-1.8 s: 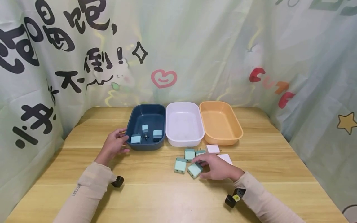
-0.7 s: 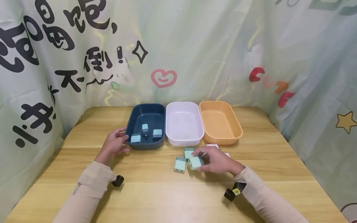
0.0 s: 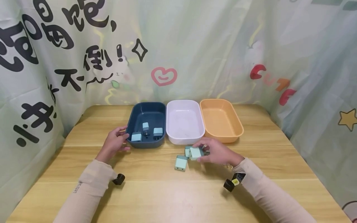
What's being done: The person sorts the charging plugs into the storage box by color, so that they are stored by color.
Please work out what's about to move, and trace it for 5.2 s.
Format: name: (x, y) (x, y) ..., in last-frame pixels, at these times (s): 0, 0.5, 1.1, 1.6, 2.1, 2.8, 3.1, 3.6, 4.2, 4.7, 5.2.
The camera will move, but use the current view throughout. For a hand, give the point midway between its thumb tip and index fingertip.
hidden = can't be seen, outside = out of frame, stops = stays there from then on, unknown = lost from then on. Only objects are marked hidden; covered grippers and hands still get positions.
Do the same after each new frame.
mint green charger plug: (196, 153) (195, 145) (193, 137) (191, 130) (189, 124) (186, 119) (186, 118) (188, 126) stops
right hand: (197, 155) (196, 146) (195, 139) (194, 131) (191, 125) (189, 120) (189, 119) (189, 119) (192, 124) (195, 132) (201, 142)

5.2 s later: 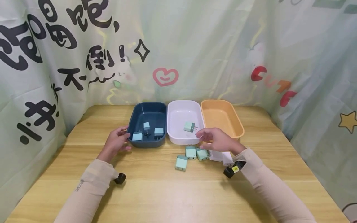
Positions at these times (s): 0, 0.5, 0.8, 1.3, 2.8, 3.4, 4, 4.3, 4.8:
mint green charger plug: (202, 154) (202, 154) (202, 153) (202, 154) (201, 150) (200, 148) (197, 140) (195, 135) (193, 128)
right hand: (201, 143) (205, 150) (204, 154) (205, 155) (203, 150) (202, 148) (200, 140) (198, 134) (195, 129)

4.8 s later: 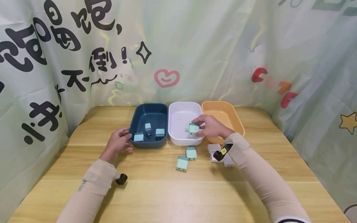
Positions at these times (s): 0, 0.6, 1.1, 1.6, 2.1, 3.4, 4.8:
mint green charger plug: (194, 129) (191, 124) (189, 121) (186, 119) (178, 129) stops
right hand: (196, 129) (193, 125) (191, 122) (189, 120) (186, 118) (202, 138) (196, 156)

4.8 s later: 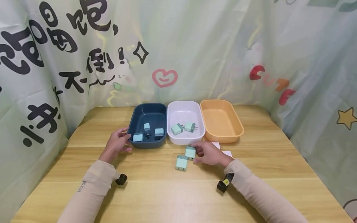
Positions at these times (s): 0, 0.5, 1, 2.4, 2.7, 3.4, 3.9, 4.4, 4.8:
mint green charger plug: (190, 152) (192, 153) (193, 152) (187, 129) (186, 124) (183, 119) (182, 117) stops
right hand: (195, 155) (195, 155) (198, 154) (192, 131) (190, 126) (188, 121) (187, 118) (186, 115) (187, 114)

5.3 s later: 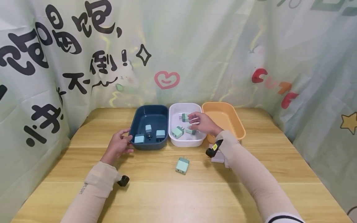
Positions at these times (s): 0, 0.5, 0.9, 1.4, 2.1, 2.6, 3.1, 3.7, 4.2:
mint green charger plug: (182, 165) (182, 165) (182, 165) (182, 165) (180, 168) (181, 166) (183, 159) (184, 149) (183, 139)
right hand: (191, 123) (194, 135) (193, 146) (189, 160) (185, 169) (186, 168) (188, 161) (189, 150) (189, 141)

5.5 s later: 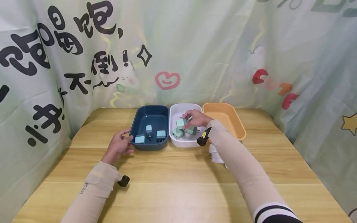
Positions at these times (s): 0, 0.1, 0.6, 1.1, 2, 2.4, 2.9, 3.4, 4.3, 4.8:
white charger plug: (230, 161) (230, 161) (230, 161) (230, 161) (230, 161) (230, 161) (229, 160) (230, 160) (229, 148) (228, 138)
right hand: (186, 124) (186, 124) (186, 121) (190, 120) (218, 141) (227, 154) (232, 162) (231, 162) (231, 151) (230, 140)

